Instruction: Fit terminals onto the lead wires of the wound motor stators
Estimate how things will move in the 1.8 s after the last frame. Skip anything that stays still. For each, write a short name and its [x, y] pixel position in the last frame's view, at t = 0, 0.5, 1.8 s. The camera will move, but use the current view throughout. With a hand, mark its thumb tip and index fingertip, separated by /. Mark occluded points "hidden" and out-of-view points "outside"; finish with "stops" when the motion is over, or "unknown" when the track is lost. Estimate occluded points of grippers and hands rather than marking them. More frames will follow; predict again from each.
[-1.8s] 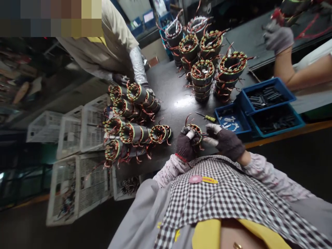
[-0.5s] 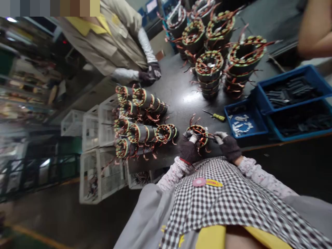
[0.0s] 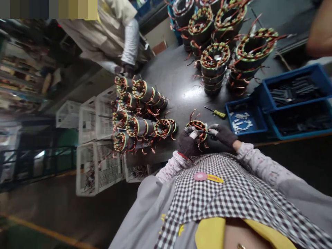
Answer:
left hand: [200, 130]/[196, 132] [201, 126]/[197, 127] [195, 130]/[190, 121]
right hand: [209, 133]/[207, 133] [215, 129]/[211, 127] [208, 127]/[208, 121]

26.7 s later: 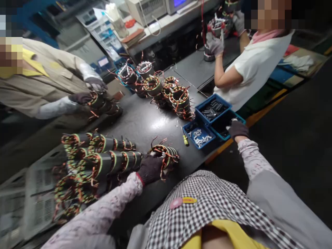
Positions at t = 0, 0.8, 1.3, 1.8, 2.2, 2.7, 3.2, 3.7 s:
wound motor stator: [162, 157] [157, 160] [150, 172] [155, 163] [156, 159] [154, 162] [155, 161] [155, 159]
left hand: [165, 170]/[166, 162] [157, 153]/[155, 145] [148, 156]/[152, 151] [157, 156]/[155, 154] [159, 159]/[158, 157] [151, 160]/[151, 153] [156, 158]/[154, 157] [158, 158]/[156, 157]
right hand: [228, 125]/[231, 121] [223, 118]/[226, 117] [166, 152]/[166, 147] [173, 148]/[174, 145] [166, 149]/[168, 149] [174, 149]/[175, 148] [177, 151]/[178, 151] [175, 152]/[178, 151]

